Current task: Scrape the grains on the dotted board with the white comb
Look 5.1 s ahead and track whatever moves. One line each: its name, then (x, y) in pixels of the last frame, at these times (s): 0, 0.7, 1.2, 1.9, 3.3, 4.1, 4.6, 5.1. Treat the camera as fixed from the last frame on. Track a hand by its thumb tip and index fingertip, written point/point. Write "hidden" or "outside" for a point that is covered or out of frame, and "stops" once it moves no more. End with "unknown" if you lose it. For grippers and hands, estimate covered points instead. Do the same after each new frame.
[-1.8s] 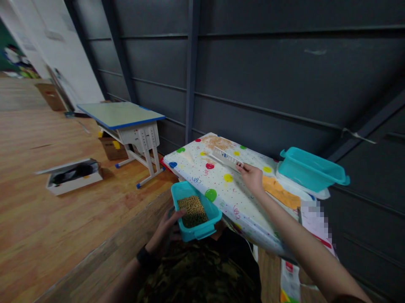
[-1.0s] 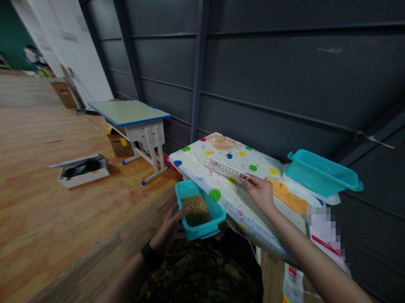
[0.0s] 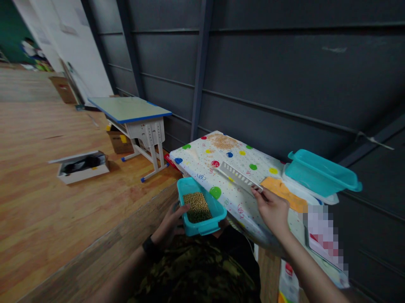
teal plastic tub with beans: (200, 207) (200, 206) (198, 205) (194, 202) hidden (195, 202) stops
white comb scraper: (238, 178) (240, 175) (229, 171) (223, 169) (226, 171) (226, 169) (227, 174) (226, 167)
right hand: (252, 189)/(250, 192) (250, 183)/(250, 191) (241, 179)/(242, 188) (235, 175)/(233, 181) (239, 176)/(236, 179) (238, 175)/(239, 182) (240, 180)/(239, 186) (238, 173)/(237, 180)

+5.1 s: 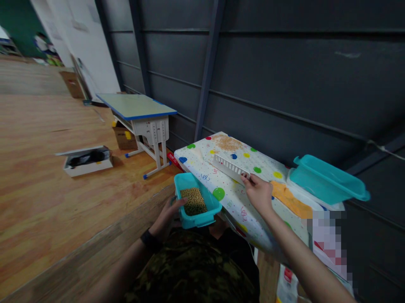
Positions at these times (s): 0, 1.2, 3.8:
white comb scraper: (230, 168) (231, 174) (238, 183)
right hand: (243, 175)/(242, 181) (245, 181)/(248, 191) (251, 192)/(248, 192)

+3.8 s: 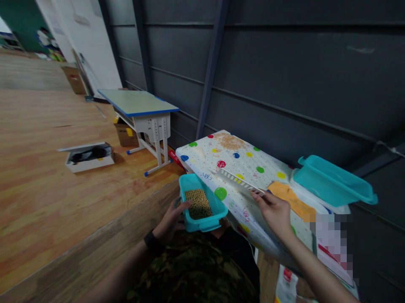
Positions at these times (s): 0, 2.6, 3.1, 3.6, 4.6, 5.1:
white comb scraper: (241, 183) (232, 178) (239, 188) (244, 166) (210, 160) (225, 157)
right hand: (254, 192)/(251, 193) (247, 186)/(243, 187) (252, 196)/(249, 197) (252, 176)/(250, 183) (213, 170)/(210, 172) (235, 162)/(239, 162)

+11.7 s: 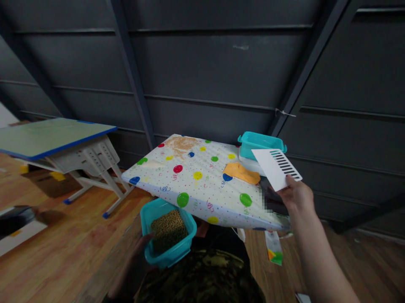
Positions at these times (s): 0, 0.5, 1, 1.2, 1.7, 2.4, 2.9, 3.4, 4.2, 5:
teal plastic tub with beans: hidden hidden (146, 229) (142, 232) (154, 222) (161, 219) (159, 215) (158, 216) hidden (159, 225)
white comb scraper: (277, 167) (217, 144) (186, 149) (186, 150) (187, 149) (187, 150) (189, 150) (189, 150) (186, 152) (182, 152)
right hand: (285, 174)/(288, 170) (229, 146)/(230, 147) (198, 153)/(194, 153) (198, 154)/(194, 153) (199, 153)/(195, 152) (199, 153)/(196, 153) (199, 152)/(198, 154) (199, 151)/(198, 153) (194, 153)/(193, 153) (191, 156)/(190, 155)

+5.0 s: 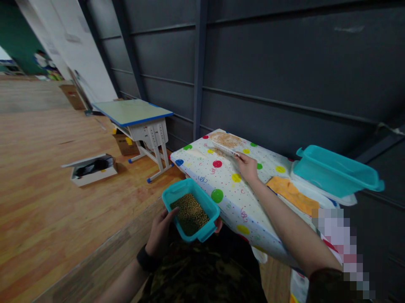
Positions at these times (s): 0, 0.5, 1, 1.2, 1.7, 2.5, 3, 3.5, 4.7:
white comb scraper: (225, 150) (223, 144) (229, 146) (231, 144) (230, 153) (226, 160) (224, 162) (221, 164) (226, 177)
right hand: (234, 156)/(232, 155) (229, 150)/(227, 154) (234, 147)/(234, 146) (240, 147)/(240, 150) (241, 159)/(238, 156) (238, 166)/(234, 163) (238, 167)/(233, 164) (236, 170)/(229, 167) (240, 186)/(235, 184)

